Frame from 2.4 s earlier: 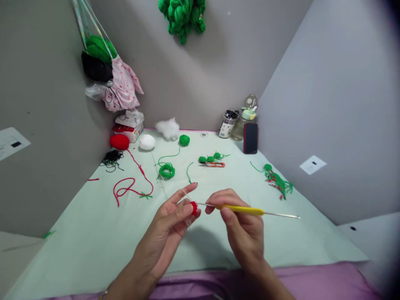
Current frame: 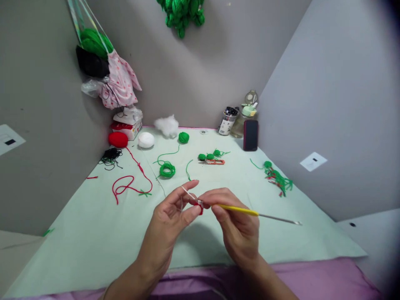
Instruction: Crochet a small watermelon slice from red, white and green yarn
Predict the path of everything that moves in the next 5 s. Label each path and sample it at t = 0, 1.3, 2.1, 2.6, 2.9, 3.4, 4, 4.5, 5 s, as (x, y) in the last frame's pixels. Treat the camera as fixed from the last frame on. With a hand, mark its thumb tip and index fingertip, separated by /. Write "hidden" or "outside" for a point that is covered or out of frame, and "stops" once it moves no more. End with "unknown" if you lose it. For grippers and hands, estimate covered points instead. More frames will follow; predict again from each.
yellow-handled crochet hook: (240, 210) (87, 152) (229, 207) (233, 191) (238, 228) (233, 211) (234, 203) (212, 248) (220, 238)
red and white crochet piece: (200, 208) (63, 183) (198, 208) (192, 207) (189, 206) (194, 205) (195, 208) (191, 204) (193, 204)
left hand: (204, 202)/(197, 182) (63, 178)/(39, 174) (199, 203)/(193, 181) (196, 202)/(193, 183) (195, 201)/(190, 184) (198, 202)/(194, 181) (198, 203)/(197, 184) (195, 201)/(193, 182) (197, 199)/(195, 182)
right hand: (210, 205)/(197, 203) (250, 183)/(239, 179) (203, 204)/(197, 203) (219, 193)/(207, 198) (210, 217)/(195, 211) (206, 202)/(195, 203) (209, 199)/(199, 203) (200, 216)/(186, 210) (202, 212)/(190, 205)

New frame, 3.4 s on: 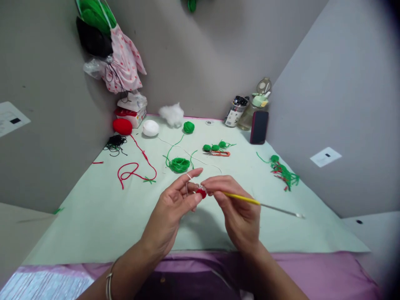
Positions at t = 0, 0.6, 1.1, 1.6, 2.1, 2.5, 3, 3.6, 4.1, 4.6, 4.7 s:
yellow-handled crochet hook: (244, 199) (245, 191) (219, 234) (228, 225) (247, 195) (248, 193) (256, 199) (247, 194) (248, 190) (254, 209) (246, 226)
right hand: (214, 190)/(204, 189) (219, 187)/(208, 190) (208, 203)/(194, 196) (209, 199)/(198, 191) (218, 189)/(208, 190) (222, 188)/(211, 188) (228, 192)/(213, 195) (221, 188)/(208, 190) (225, 188)/(213, 190) (223, 198)/(209, 193) (214, 203)/(201, 197)

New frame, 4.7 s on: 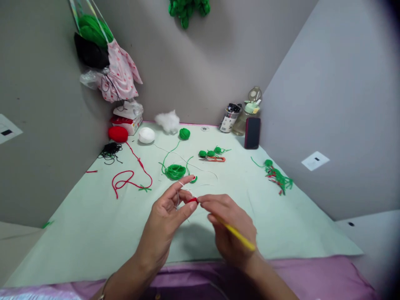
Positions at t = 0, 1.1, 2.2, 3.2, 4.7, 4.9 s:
yellow-handled crochet hook: (238, 234) (238, 191) (245, 214) (246, 197) (239, 199) (240, 197)
red and white crochet piece: (194, 201) (199, 202) (192, 200) (197, 202) (202, 207) (203, 207)
left hand: (199, 198)/(193, 178) (200, 199)/(198, 181) (198, 193)/(199, 182) (198, 196)/(196, 180) (205, 203)/(202, 182) (206, 200)/(203, 180)
right hand: (208, 212)/(194, 206) (221, 191)/(210, 195) (217, 204)/(207, 198) (224, 196)/(211, 198) (217, 198)/(206, 199) (221, 197)/(210, 199)

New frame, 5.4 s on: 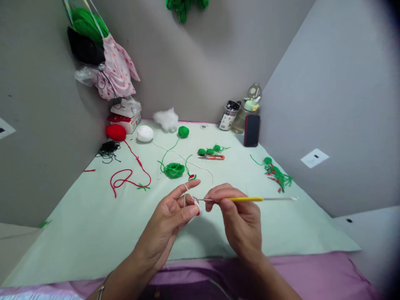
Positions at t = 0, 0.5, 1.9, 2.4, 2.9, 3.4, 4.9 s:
yellow-handled crochet hook: (244, 199) (239, 193) (257, 202) (254, 215) (243, 196) (252, 215) (241, 195)
left hand: (202, 202)/(200, 180) (203, 205)/(199, 179) (202, 202)/(197, 200) (204, 203)/(200, 182) (203, 200)/(201, 180) (201, 200)/(196, 180) (199, 198)/(196, 183)
right hand: (222, 197)/(212, 200) (226, 192)/(215, 198) (234, 197)/(222, 199) (224, 208)/(211, 207) (221, 193)/(215, 194) (222, 210)/(212, 207) (223, 195)/(211, 198)

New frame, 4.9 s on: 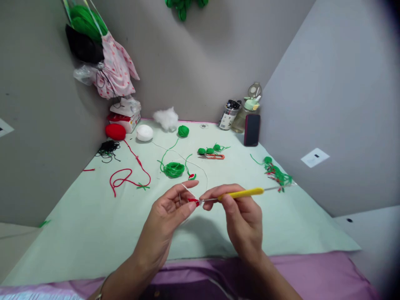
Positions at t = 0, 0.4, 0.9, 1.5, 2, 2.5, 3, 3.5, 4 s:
yellow-handled crochet hook: (242, 193) (224, 243) (223, 235) (237, 188) (244, 208) (243, 194) (249, 204) (242, 236) (241, 206)
right hand: (223, 194)/(211, 197) (206, 210)/(192, 205) (205, 206)/(192, 202) (222, 190)/(209, 194) (217, 199)/(205, 198) (224, 194)/(212, 196) (223, 202)/(211, 202) (213, 214)/(199, 211) (212, 200)/(202, 201)

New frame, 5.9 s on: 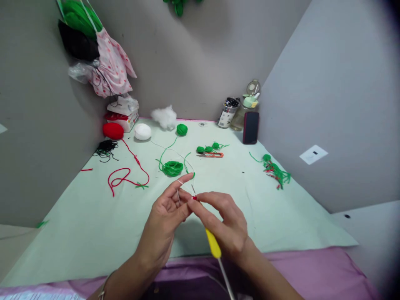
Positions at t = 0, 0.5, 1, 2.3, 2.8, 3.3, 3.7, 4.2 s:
yellow-handled crochet hook: (213, 242) (233, 216) (230, 199) (227, 251) (243, 194) (243, 210) (237, 190) (243, 218)
left hand: (198, 195)/(191, 174) (202, 195)/(196, 176) (201, 197)/(197, 195) (196, 201)/(189, 183) (195, 194)/(193, 178) (195, 193)/(196, 181) (199, 196)/(197, 180) (194, 197)/(192, 182)
right hand: (202, 213)/(187, 208) (205, 203)/(193, 201) (207, 196)/(197, 197) (198, 217)/(188, 204) (223, 193)/(213, 195) (214, 199)/(202, 196) (217, 190)/(206, 193) (215, 210)/(202, 206)

